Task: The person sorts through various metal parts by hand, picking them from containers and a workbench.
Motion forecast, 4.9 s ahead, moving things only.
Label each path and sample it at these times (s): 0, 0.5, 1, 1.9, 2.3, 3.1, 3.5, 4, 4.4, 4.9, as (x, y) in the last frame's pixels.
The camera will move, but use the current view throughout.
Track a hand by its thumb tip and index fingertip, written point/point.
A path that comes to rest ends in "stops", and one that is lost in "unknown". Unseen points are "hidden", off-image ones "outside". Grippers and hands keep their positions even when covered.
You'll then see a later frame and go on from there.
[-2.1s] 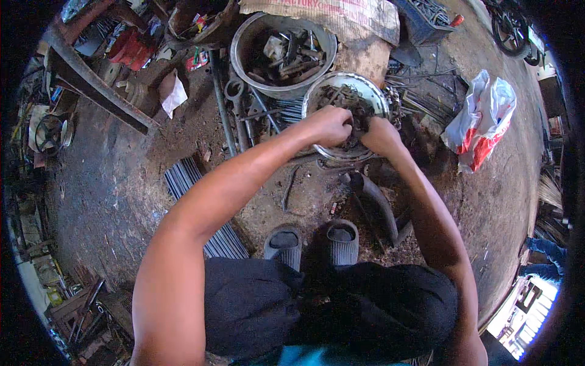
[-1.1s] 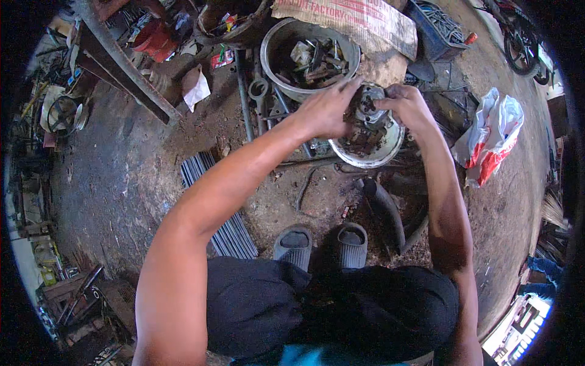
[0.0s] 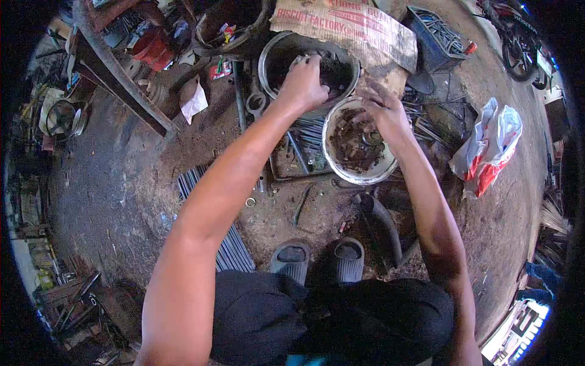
round metal pulley: (371, 137) (371, 137) (374, 139) (378, 137) (368, 138) (375, 124) (375, 125) (377, 117) (381, 110) (384, 109)
short flat metal bar: hidden hidden hidden hidden hidden (355, 118) (354, 119) (355, 110) (357, 103) (357, 114)
left hand: (327, 87)/(317, 58) (350, 113)/(356, 101) (347, 148)/(353, 137) (348, 144)/(351, 134) (353, 148)/(352, 130) (361, 131)/(358, 114) (359, 130)/(360, 123) (363, 121)/(367, 117) (366, 109)/(371, 109) (364, 117)/(369, 117)
right hand: (363, 102)/(367, 81) (380, 109)/(379, 100) (376, 141)/(377, 131) (388, 136)/(388, 125) (389, 126)/(387, 126) (386, 116)/(382, 118) (387, 116)/(382, 120) (411, 104)/(386, 103) (394, 117)/(390, 93) (381, 116)/(381, 101)

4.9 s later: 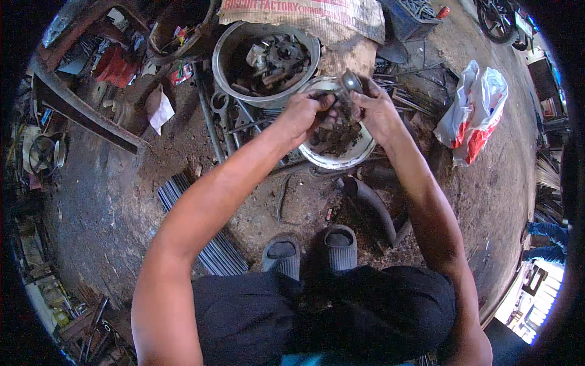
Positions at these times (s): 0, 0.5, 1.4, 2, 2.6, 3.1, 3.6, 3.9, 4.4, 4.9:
round metal pulley: (352, 85) (353, 98) (336, 130) (336, 130) (336, 130) (336, 130) (337, 131) (335, 132) (332, 105) (297, 65)
short flat metal bar: (324, 95) (327, 97) (333, 98) (253, 52) (235, 70) hidden hidden hidden hidden hidden
left hand: (332, 97)/(338, 96) (316, 101)/(320, 103) (322, 99)/(325, 101) (240, 61)/(247, 52) (228, 74)/(238, 62) (313, 104)/(314, 97) (320, 130)/(321, 123) (320, 127)/(323, 121) (328, 122)/(324, 94) (308, 79)/(290, 51)
right hand: (351, 94)/(348, 77) (352, 104)/(352, 88) (349, 106)/(341, 91) (268, 55)/(271, 45) (262, 49)/(255, 36) (336, 87)/(326, 67) (347, 138)/(346, 134) (348, 138)/(349, 139) (344, 112)/(344, 103) (310, 72)/(316, 63)

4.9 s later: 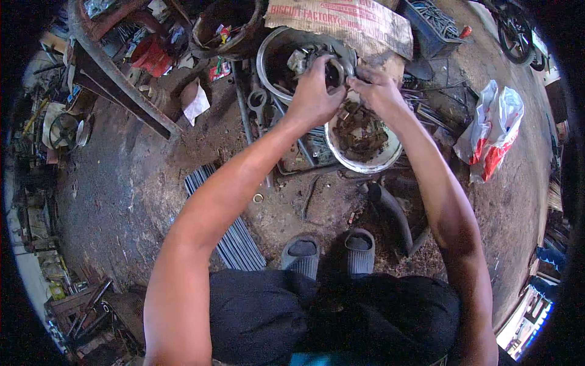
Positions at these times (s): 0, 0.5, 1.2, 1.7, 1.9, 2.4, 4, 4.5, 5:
round metal pulley: (336, 73) (290, 58) (278, 75) stops
small dark metal fitting: hidden hidden hidden hidden hidden (364, 134) (301, 61) hidden hidden
left hand: (346, 86)/(330, 60) (294, 69)/(283, 41) (324, 81)/(327, 59) (351, 137)/(357, 130) (350, 148)/(354, 144) (349, 152)/(351, 148) (295, 59)/(296, 48) (351, 86)/(355, 74) (352, 132)/(351, 128)
right hand: (348, 80)/(352, 73) (336, 81)/(335, 71) (345, 86)/(344, 76) (375, 120)/(372, 115) (382, 137)/(374, 129) (379, 139)/(379, 139) (352, 75)/(352, 63) (370, 85)/(368, 78) (380, 119)/(380, 116)

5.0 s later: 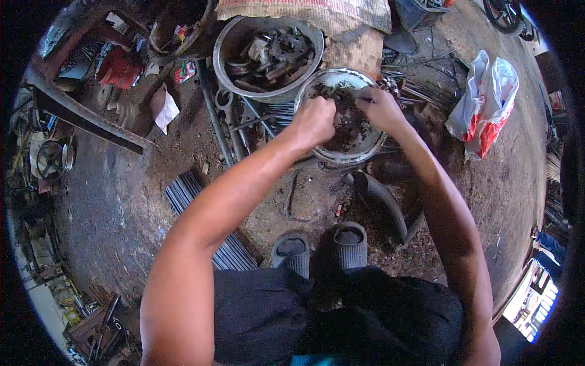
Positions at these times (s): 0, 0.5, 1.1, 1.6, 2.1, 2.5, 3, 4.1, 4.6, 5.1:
thin metal rod: hidden (338, 110) (344, 82) (262, 45) hidden hidden hidden hidden hidden hidden
long rusty metal bar: hidden hidden hidden hidden hidden hidden hidden (354, 118) (291, 47) (253, 45)
left hand: (328, 119)/(327, 115) (320, 114)/(319, 113) (340, 99)/(331, 103) (270, 45)/(257, 51) (289, 63)/(277, 63) (330, 96)/(325, 90) (326, 124)/(325, 125) (345, 127)/(339, 125) (292, 58)/(276, 63) (257, 46)/(244, 52)
right hand: (359, 101)/(359, 97) (353, 109)/(351, 105) (349, 85)/(349, 76) (313, 66)/(311, 58) (321, 66)/(319, 57) (353, 80)/(352, 74) (360, 97)/(359, 93) (361, 88)/(363, 84) (319, 68)/(317, 63) (310, 68)/(307, 62)

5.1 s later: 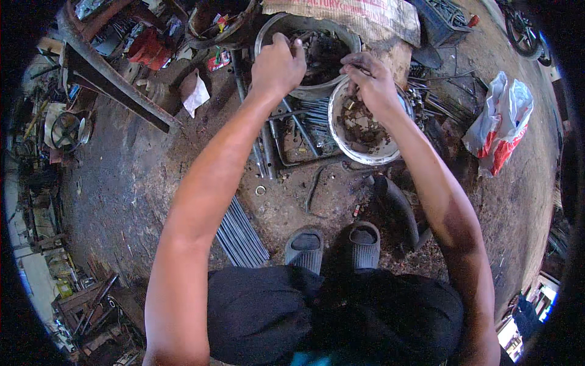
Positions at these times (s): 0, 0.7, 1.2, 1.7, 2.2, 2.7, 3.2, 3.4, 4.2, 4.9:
short metal sleeve: hidden hidden (362, 124) (363, 111) (324, 63) (313, 60) (315, 65) (316, 68) (319, 77) (319, 77)
small rusty metal ring: hidden hidden hidden (379, 97) (369, 102) (371, 58) (367, 54) hidden hidden hidden
small dark metal pieces: hidden hidden hidden hidden hidden hidden hidden hidden (356, 126) (316, 53)
left hand: (299, 43)/(284, 47) (354, 114)/(353, 105) (348, 112)/(350, 109) (361, 116)/(355, 100) (335, 65)/(326, 49) (316, 68)/(314, 57) (316, 75)/(316, 64) (343, 100)/(346, 90) (342, 130)/(342, 129) (322, 56)/(317, 47)
right hand: (346, 69)/(343, 64) (387, 107)/(388, 100) (376, 118)/(371, 103) (363, 119)/(369, 109) (371, 111)/(369, 95) (363, 66)/(364, 53) (362, 59)/(361, 47) (368, 98)/(369, 90) (362, 144)/(360, 140) (353, 64)/(350, 47)

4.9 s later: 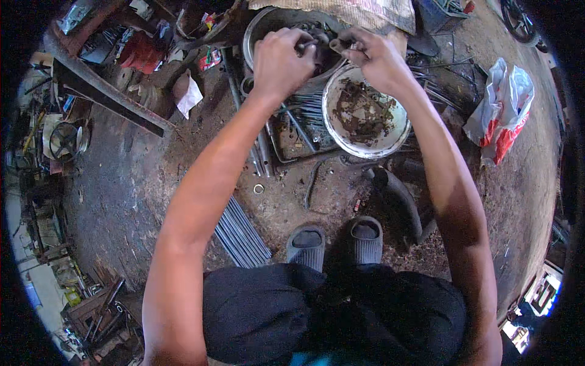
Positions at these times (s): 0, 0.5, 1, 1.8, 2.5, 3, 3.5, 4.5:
small dark metal pieces: (307, 46) (291, 57) hidden hidden hidden hidden hidden hidden
small rusty metal piece: (338, 45) (327, 51) hidden hidden hidden hidden hidden hidden
handful of small bolts: hidden hidden hidden hidden (370, 93) (299, 45) hidden hidden
left hand: (313, 48)/(307, 39) (289, 60)/(293, 46) (352, 124)/(353, 116) (347, 130)/(347, 128) (364, 101)/(355, 92) (299, 46)/(286, 40) (337, 65)/(332, 59) (347, 115)/(343, 114)
right hand: (346, 54)/(342, 38) (335, 58)/(324, 46) (379, 103)/(369, 93) (371, 140)/(372, 133) (377, 110)/(372, 103) (347, 49)/(337, 36) (371, 70)/(366, 60) (373, 126)/(372, 123)

